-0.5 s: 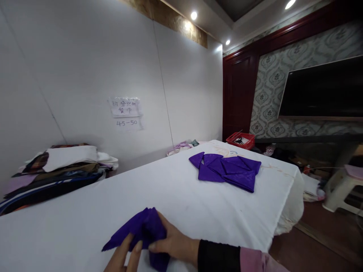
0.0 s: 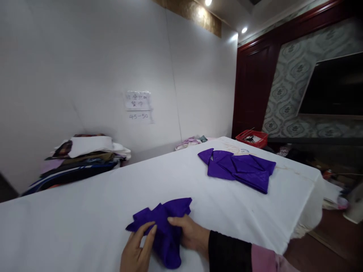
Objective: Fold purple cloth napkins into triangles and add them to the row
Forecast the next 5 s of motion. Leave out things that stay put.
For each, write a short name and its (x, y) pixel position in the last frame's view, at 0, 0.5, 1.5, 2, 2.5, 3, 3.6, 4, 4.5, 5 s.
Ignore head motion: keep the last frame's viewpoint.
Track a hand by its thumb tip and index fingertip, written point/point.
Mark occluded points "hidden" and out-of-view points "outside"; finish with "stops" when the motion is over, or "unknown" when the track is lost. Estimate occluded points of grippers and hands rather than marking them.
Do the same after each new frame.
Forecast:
purple cloth napkin: (163, 227) (164, 226) (164, 211) (151, 223) (139, 239) (130, 236) (136, 237) (137, 238) (137, 240) (146, 235)
left hand: (153, 230)/(153, 223) (138, 231)/(138, 237) (104, 241)/(104, 233) (58, 258)/(60, 246) (100, 247)/(92, 235) (142, 241)/(145, 242) (167, 242)/(163, 253) (168, 242)/(156, 260) (162, 240)/(152, 263) (145, 234)/(136, 261)
right hand: (169, 224)/(164, 214) (178, 207)/(174, 203) (190, 191)/(186, 191) (194, 190)/(197, 179) (170, 239)/(163, 234) (167, 246)/(160, 241) (166, 230)/(165, 244) (165, 236)/(166, 247) (166, 236)/(172, 246) (171, 226)/(175, 231)

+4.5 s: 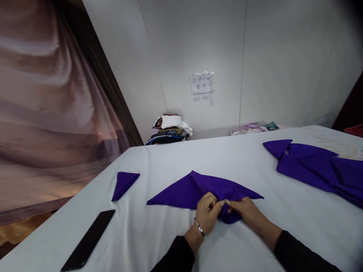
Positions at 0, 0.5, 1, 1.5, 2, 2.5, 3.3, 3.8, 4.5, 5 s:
purple cloth napkin: (201, 190) (207, 190) (218, 199) (218, 179) (215, 178) (215, 180) (221, 190) (220, 191) (260, 222) (254, 209)
left hand: (222, 201)/(214, 211) (210, 190)/(203, 203) (218, 216)/(207, 211) (182, 139)/(181, 139) (187, 160)/(184, 157) (197, 164)/(191, 159) (165, 211)/(165, 201) (163, 193)/(165, 189) (212, 230)/(214, 226) (218, 183)/(219, 178)
right hand: (225, 199)/(229, 210) (230, 195)/(232, 201) (254, 180)/(255, 174) (265, 146)/(260, 143) (249, 159)/(246, 157) (244, 170)/(241, 167) (237, 183)/(231, 176) (247, 233)/(238, 232) outside/(243, 224) (245, 177)/(242, 175)

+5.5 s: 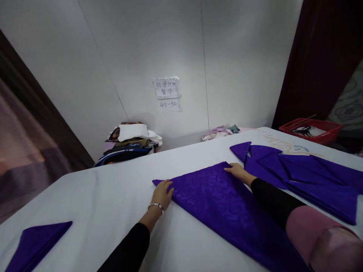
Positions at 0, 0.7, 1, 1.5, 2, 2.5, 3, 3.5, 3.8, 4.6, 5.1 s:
purple cloth napkin: (227, 212) (224, 204) (223, 204) (221, 204) (222, 205) (216, 207) (169, 262) (171, 254) (175, 252) (183, 247) (184, 249)
left hand: (172, 188)/(174, 183) (164, 186)/(164, 187) (160, 183)/(160, 185) (160, 182)/(160, 180) (161, 181)/(160, 180) (153, 195)/(148, 201) outside outside/(143, 257) outside/(144, 255) (150, 226)/(147, 221) (158, 212)/(157, 206)
right hand: (224, 170)/(226, 170) (222, 164)/(225, 166) (222, 166)/(224, 167) (224, 165)/(225, 167) (225, 165)/(225, 165) (220, 165)/(219, 166) (176, 189)/(174, 187) outside/(173, 247) (254, 243)/(244, 218) (225, 215)/(223, 209) (219, 212)/(219, 214)

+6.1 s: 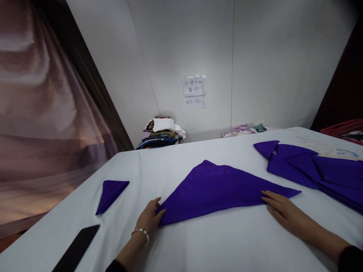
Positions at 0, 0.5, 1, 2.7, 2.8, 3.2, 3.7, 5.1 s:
purple cloth napkin: (211, 193) (212, 207) (212, 208) (213, 219) (213, 219) (211, 221) (209, 213) (233, 190)
left hand: (163, 209)/(162, 199) (150, 233)/(151, 224) (147, 245)/(146, 233) unknown
right hand: (268, 211)/(260, 199) (303, 213)/(286, 203) (246, 225)/(235, 210) (208, 167)/(207, 166) (207, 167)/(206, 167) (206, 166)/(206, 166) (191, 205)/(189, 191) (274, 195)/(273, 194)

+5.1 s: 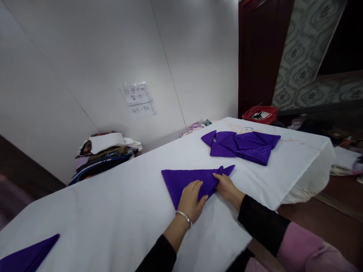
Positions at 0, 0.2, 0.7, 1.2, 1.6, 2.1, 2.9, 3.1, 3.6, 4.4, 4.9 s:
purple cloth napkin: (187, 184) (187, 184) (187, 184) (187, 185) (191, 182) (192, 181) (193, 181) (193, 181) (194, 184) (179, 192) (181, 194)
left hand: (205, 196)/(204, 182) (201, 203)/(203, 188) (201, 202)/(204, 192) (202, 203)/(205, 192) (202, 203)/(204, 193) (202, 203)/(205, 194) (202, 203)/(204, 195) (201, 203)/(204, 195) (190, 209)/(197, 198) (177, 200)/(176, 191) (178, 202)/(170, 192)
right hand: (212, 174)/(211, 174) (212, 173)/(212, 173) (217, 173)/(217, 169) (223, 172)/(227, 174) (225, 164)/(230, 165) (232, 167)/(232, 165) (236, 169)/(234, 167) (237, 169)/(236, 168) (236, 174)/(235, 175) (223, 204)/(218, 205) (178, 184)/(176, 175)

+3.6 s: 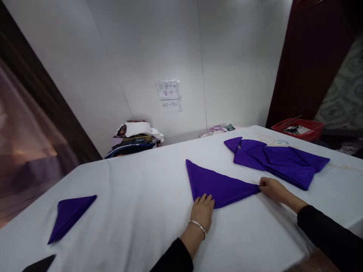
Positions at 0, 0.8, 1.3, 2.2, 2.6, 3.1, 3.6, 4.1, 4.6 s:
purple cloth napkin: (214, 186) (199, 189) (200, 192) (196, 187) stops
left hand: (208, 210)/(214, 200) (196, 196)/(194, 187) (195, 199)/(188, 187) (196, 202)/(188, 188) (197, 201)/(188, 188) (196, 197)/(187, 188) (181, 194)/(179, 186) (180, 194)/(179, 186) unknown
right hand: (263, 188)/(262, 189) (245, 216)/(239, 215) (199, 181)/(197, 172) (182, 162)/(184, 157) (184, 153)/(187, 151) (182, 188)/(179, 178) (183, 188)/(180, 178) (188, 223)/(180, 202) (243, 240)/(229, 213)

